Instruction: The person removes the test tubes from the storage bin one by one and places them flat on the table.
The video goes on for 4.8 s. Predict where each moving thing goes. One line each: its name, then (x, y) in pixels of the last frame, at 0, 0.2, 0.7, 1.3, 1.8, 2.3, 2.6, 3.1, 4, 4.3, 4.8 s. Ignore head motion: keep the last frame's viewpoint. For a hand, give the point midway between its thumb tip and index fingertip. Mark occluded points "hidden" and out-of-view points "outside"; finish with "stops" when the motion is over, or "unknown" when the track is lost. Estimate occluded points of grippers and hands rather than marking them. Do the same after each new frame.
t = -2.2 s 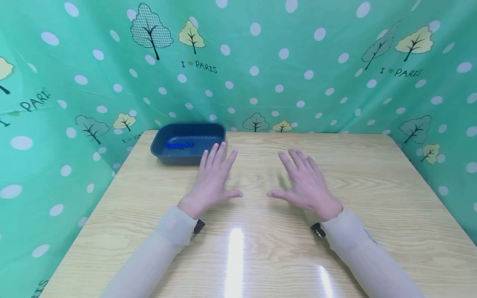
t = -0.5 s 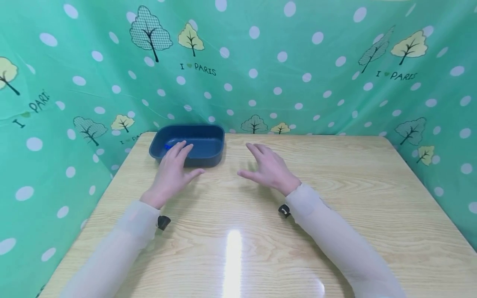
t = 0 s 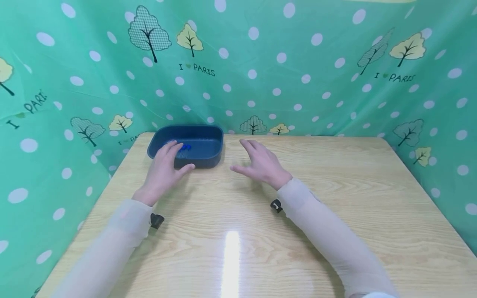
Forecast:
left hand: (183, 155) (181, 153) (172, 150) (161, 146) (154, 147) (153, 147) stops
right hand: (233, 153) (231, 151) (227, 151) (224, 150) (218, 149) (215, 147) stops

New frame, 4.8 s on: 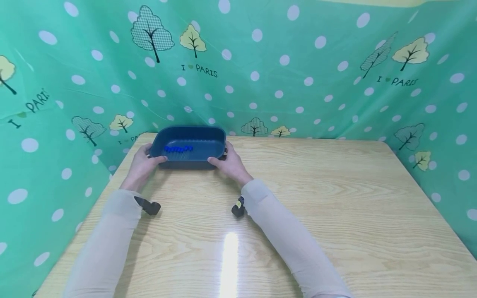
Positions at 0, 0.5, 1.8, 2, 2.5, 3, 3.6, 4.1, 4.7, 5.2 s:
dark blue storage bin: (188, 147) (190, 148) (194, 149) (194, 149) (196, 149) (198, 149) (201, 149) (204, 149) (208, 150) (213, 150)
clear test tube with blue cap: (191, 154) (192, 154) (197, 155) (197, 154) (198, 155) (200, 155) (202, 156) (206, 156) (209, 156) (213, 157)
right hand: (213, 148) (216, 148) (220, 149) (220, 149) (222, 150) (224, 150) (227, 151) (231, 152) (235, 153) (239, 153)

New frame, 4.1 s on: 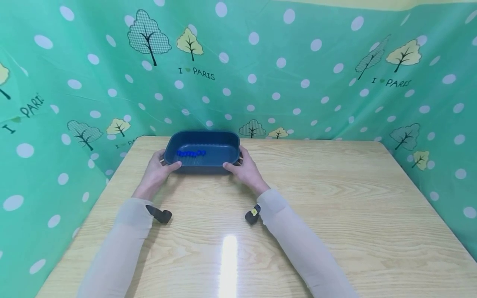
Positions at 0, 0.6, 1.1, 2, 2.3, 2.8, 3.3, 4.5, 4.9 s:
dark blue storage bin: (202, 151) (206, 152) (211, 152) (216, 153) (217, 153) (221, 154) (224, 153) (233, 154) (236, 154)
clear test tube with blue cap: (203, 158) (207, 158) (210, 159) (215, 160) (217, 160) (220, 161) (223, 160) (232, 160) (234, 161)
left hand: (168, 156) (173, 156) (177, 157) (183, 157) unknown
right hand: (229, 154) (233, 154) (237, 155) (243, 155) (245, 155) (248, 156) (251, 156) (261, 157) unknown

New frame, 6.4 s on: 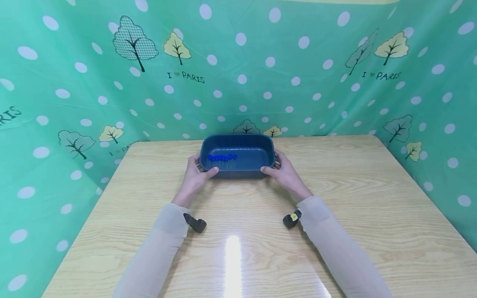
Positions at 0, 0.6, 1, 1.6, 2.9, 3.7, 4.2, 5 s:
dark blue storage bin: (238, 156) (240, 156) (242, 157) (245, 157) stops
clear test tube with blue cap: (235, 163) (237, 163) (239, 163) (241, 164) stops
left hand: (205, 161) (209, 162) (210, 162) (212, 162) (215, 163) stops
right hand: (266, 158) (269, 158) (271, 158) (274, 159) stops

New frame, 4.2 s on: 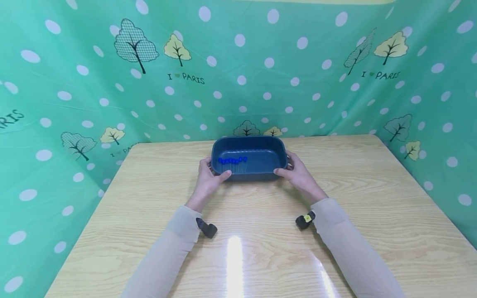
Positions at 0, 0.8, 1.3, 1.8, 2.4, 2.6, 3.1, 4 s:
right hand: (279, 160) (278, 159) (280, 160) (281, 160) (281, 159) (281, 159) (282, 155) (271, 147)

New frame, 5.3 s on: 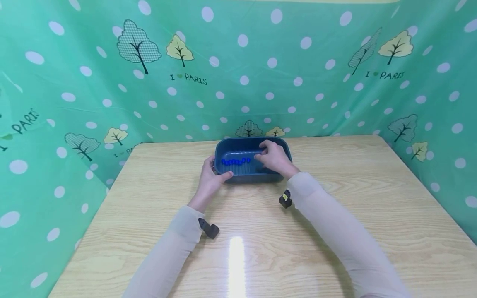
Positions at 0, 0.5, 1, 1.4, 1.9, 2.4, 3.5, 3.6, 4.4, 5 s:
right hand: (255, 151) (250, 154) (247, 158) (245, 160) (245, 162) (246, 161) (245, 162) (245, 162) (244, 159) (244, 154)

